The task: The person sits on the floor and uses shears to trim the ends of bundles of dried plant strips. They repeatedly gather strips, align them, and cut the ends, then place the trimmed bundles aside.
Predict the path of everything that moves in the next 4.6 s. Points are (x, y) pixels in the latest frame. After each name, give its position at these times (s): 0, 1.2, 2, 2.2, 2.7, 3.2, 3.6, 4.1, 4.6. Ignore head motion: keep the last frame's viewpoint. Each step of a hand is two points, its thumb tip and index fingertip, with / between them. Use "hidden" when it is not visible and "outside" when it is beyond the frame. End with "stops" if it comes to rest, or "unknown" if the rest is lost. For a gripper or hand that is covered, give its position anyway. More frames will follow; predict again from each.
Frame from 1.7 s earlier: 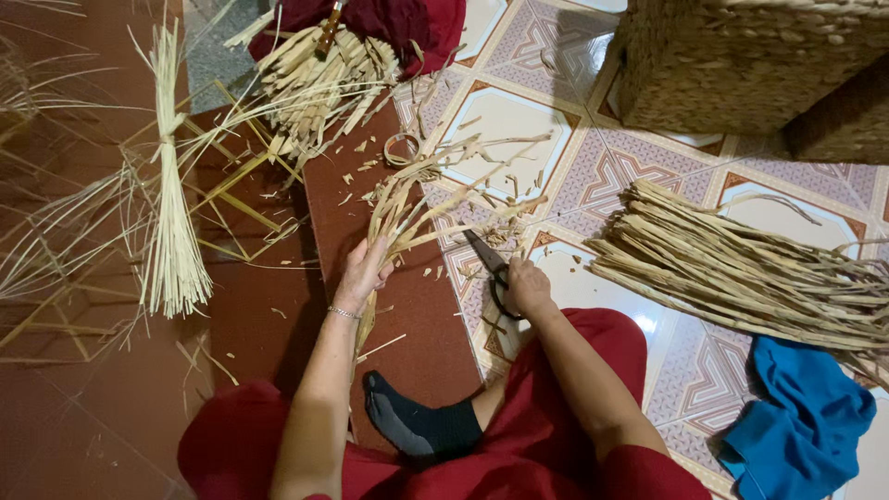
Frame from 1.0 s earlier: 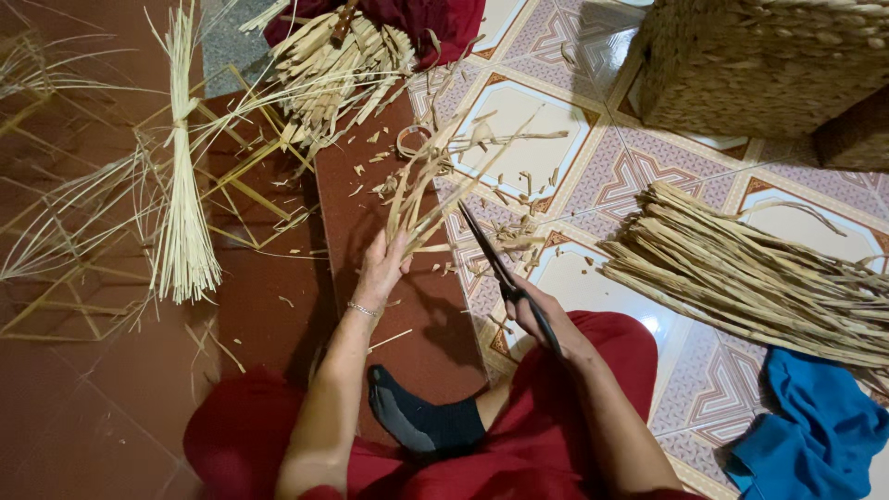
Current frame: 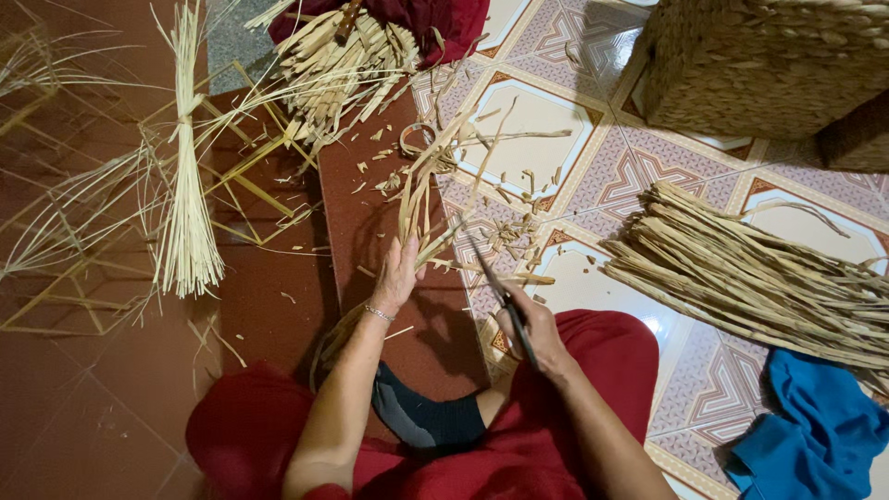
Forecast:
black metal shears: (503, 296) (522, 276) (516, 308) (514, 305) (516, 301) (510, 301) (500, 301) (508, 296) (539, 325)
small bundle of tan dried strips: (406, 253) (413, 285) (408, 277) (409, 277) (406, 281) (410, 286) (412, 289) (413, 290) (385, 270)
left hand: (412, 237)/(420, 250) (433, 268)/(442, 274) (423, 259)/(427, 263) (426, 259)/(431, 266) (425, 262)/(432, 265) (433, 270)/(437, 279) (429, 263)/(436, 284) (433, 268)/(441, 284) (406, 254)/(407, 261)
right hand: (500, 314)/(502, 287) (534, 271)/(501, 274) (517, 324)/(512, 300) (516, 322)/(512, 297) (513, 328)/(520, 289) (508, 321)/(510, 293) (502, 322)/(503, 295) (506, 310)/(503, 301) (562, 322)/(521, 321)

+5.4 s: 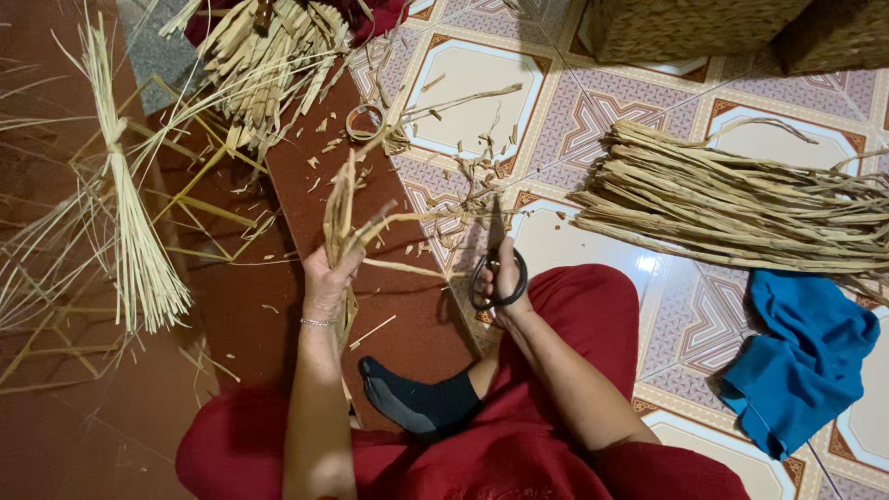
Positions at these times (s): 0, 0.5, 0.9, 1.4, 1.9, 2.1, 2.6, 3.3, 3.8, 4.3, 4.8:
black metal shears: (497, 258) (478, 328) (462, 291) (425, 312) (381, 344) stops
small bundle of tan dried strips: (340, 264) (323, 263) (323, 261) (312, 251) (326, 249) (337, 253) (301, 259) (344, 253) (348, 235) (385, 161) (383, 120)
left hand: (361, 248)/(357, 250) (344, 232)/(339, 236) (339, 237)/(340, 238) (318, 229)/(330, 217) (343, 238)/(353, 233) (352, 238)/(363, 240) (290, 220)/(289, 219) (351, 215)/(361, 215) (343, 181)/(359, 177) (401, 130)/(413, 143) (398, 117)/(398, 108)
right hand: (511, 237)/(479, 252) (495, 316)/(463, 329) (476, 276)/(448, 295) (439, 328)/(451, 296) (436, 223)/(410, 235) (442, 196)/(429, 198) (616, 158)/(606, 154) (488, 242)/(476, 230) (418, 328)/(398, 320) (381, 275)/(402, 191) (398, 211)/(393, 185)

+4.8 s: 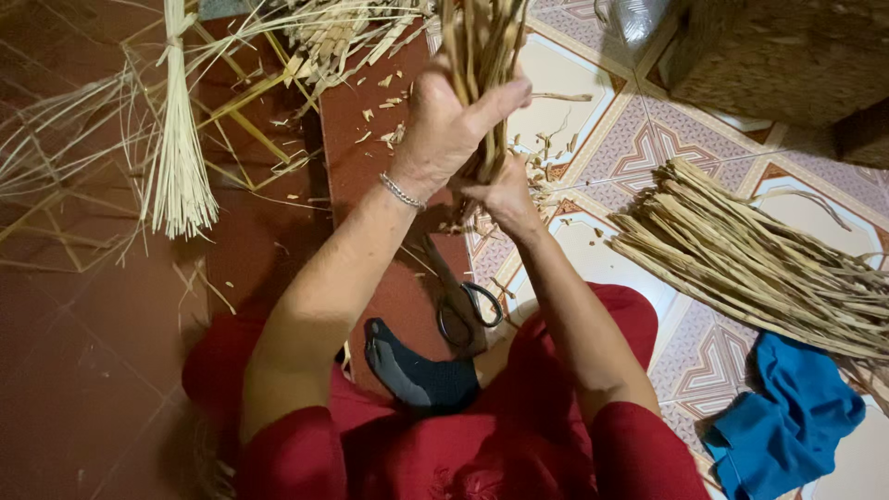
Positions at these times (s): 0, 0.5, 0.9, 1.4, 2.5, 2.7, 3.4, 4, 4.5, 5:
black metal shears: (457, 297) (457, 297) (457, 297) (457, 297) (463, 307) (461, 305) (457, 293) (497, 247) (505, 244) (506, 247)
small bundle of tan dried strips: (483, 90) (456, 94) (425, 86) (477, 112) (388, 171) (364, 170) (351, 176) (351, 180) (363, 181) (373, 192)
left hand: (521, 88)/(520, 80) (478, 59)/(482, 52) (419, 29)/(425, 25) (473, 113)/(459, 20) (428, 165)/(420, 170) (402, 165)/(396, 164) (382, 175)/(376, 175) (387, 176)/(376, 182) (393, 179)/(387, 181) (407, 197)/(393, 203)
right hand: (456, 186)/(457, 160) (457, 198)/(460, 177) (463, 197)/(457, 174) (454, 205)/(452, 201) (471, 318)/(478, 291) (483, 302)/(482, 291) (474, 313)/(476, 292) (514, 256)/(482, 275) (520, 255)/(489, 251) (520, 252)/(493, 255)

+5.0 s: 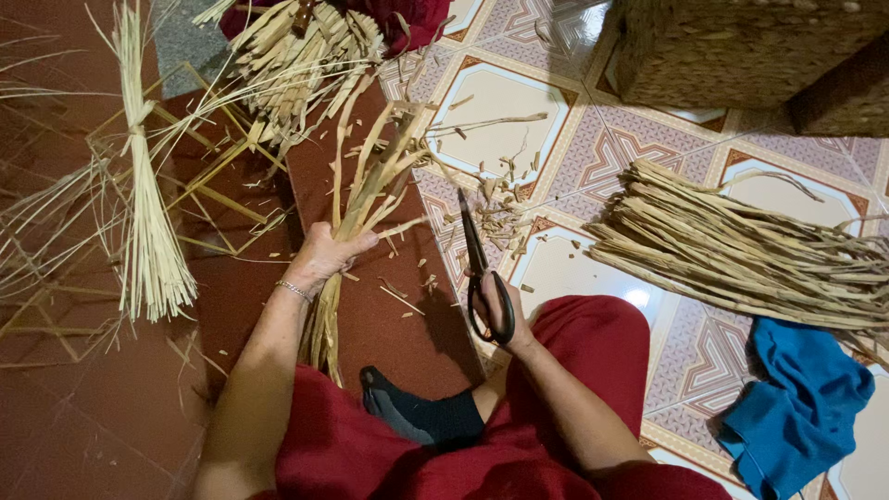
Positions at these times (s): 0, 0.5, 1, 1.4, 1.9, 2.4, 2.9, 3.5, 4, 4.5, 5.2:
black metal shears: (481, 272) (447, 294) (458, 304) (458, 304) (458, 304) (458, 304) (458, 304) (458, 304) (458, 304) (458, 304) (449, 275)
small bundle of tan dried strips: (342, 239) (353, 218) (561, 203) (723, 251) (746, 264) (727, 267) (727, 267) (727, 267) hidden hidden hidden
left hand: (374, 241)/(362, 247) (374, 223)/(369, 227) (581, 237)/(588, 196) (623, 249)/(623, 192) (523, 258)/(516, 226) (499, 282)/(498, 260) (490, 286)/(491, 270) (450, 284)/(450, 269) outside outside (287, 493)/outside
right hand: (493, 277)/(469, 283) (456, 317)/(467, 296) (506, 250)/(514, 231) (737, 225)/(723, 232) (762, 241)/(758, 249) (694, 280)/(685, 295) (670, 263)/(658, 279) (638, 252)/(633, 254) (487, 254)/(484, 250) (477, 255)/(481, 254) (462, 284)/(462, 263)

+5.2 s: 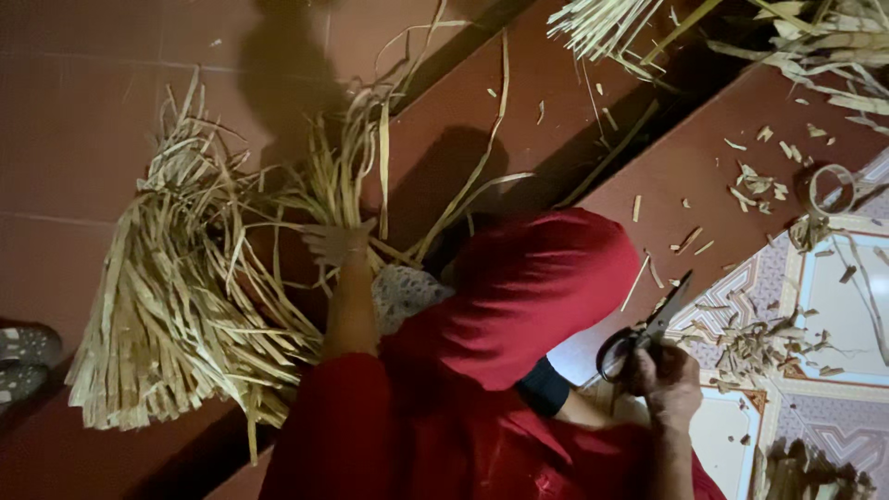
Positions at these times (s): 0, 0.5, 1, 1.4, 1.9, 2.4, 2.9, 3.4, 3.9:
black metal shears: (645, 333) (640, 334) (647, 334) (648, 337) (641, 325) (630, 324) (631, 336) (651, 351) (723, 417)
bundle of pale yellow dried strips: (338, 215) (377, 205) (423, 206) (405, 222) (393, 209) (409, 181) (390, 164) (719, 116) outside
left hand: (376, 218)/(309, 230) (427, 207)/(366, 199) (452, 233)/(424, 194) (309, 218)/(258, 220) (430, 219)/(380, 187) (448, 181)/(410, 158) (402, 173)/(394, 155) (713, 137)/(718, 77) outside
right hand: (640, 354)/(664, 346) (613, 359)/(651, 345) (626, 359)/(653, 345) (626, 359)/(660, 344) (620, 349)/(653, 331) (610, 346)/(645, 329) (617, 354)/(648, 344) (657, 365)/(680, 363) (743, 407)/(728, 405)

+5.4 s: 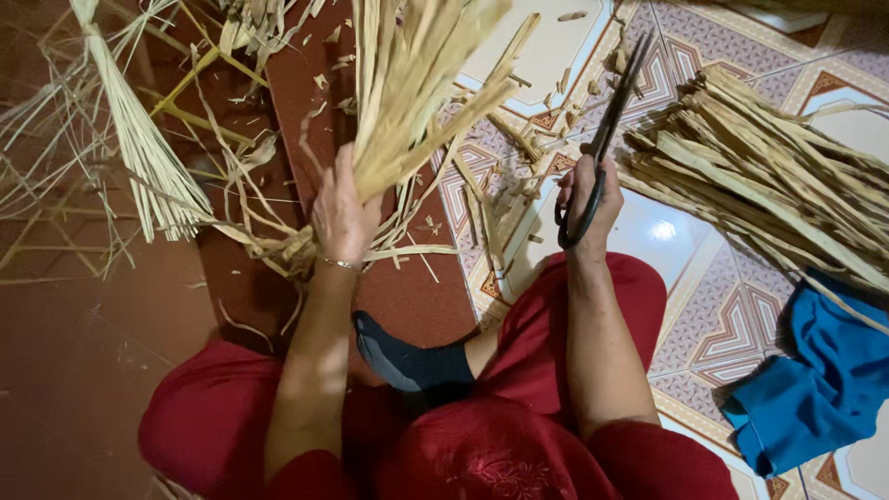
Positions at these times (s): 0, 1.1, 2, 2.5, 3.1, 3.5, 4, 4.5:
black metal shears: (597, 156) (497, 202) (524, 193) (545, 183) (527, 183) (504, 198) stops
bundle of pale yellow dried strips: (378, 160) (381, 185) stops
left hand: (379, 196)/(348, 143) (455, 177)/(463, 180) (445, 150)/(446, 150) (439, 157)/(436, 151) (456, 176)/(453, 178) (476, 143)/(473, 138) (475, 145)/(476, 150) (471, 146)/(470, 156)
right hand: (586, 159)/(579, 151) (508, 196)/(484, 205) (525, 190)/(510, 196) (556, 172)/(525, 180) (529, 179)/(509, 192) (503, 203)/(501, 201) (503, 203)/(498, 208) (505, 204)/(489, 201)

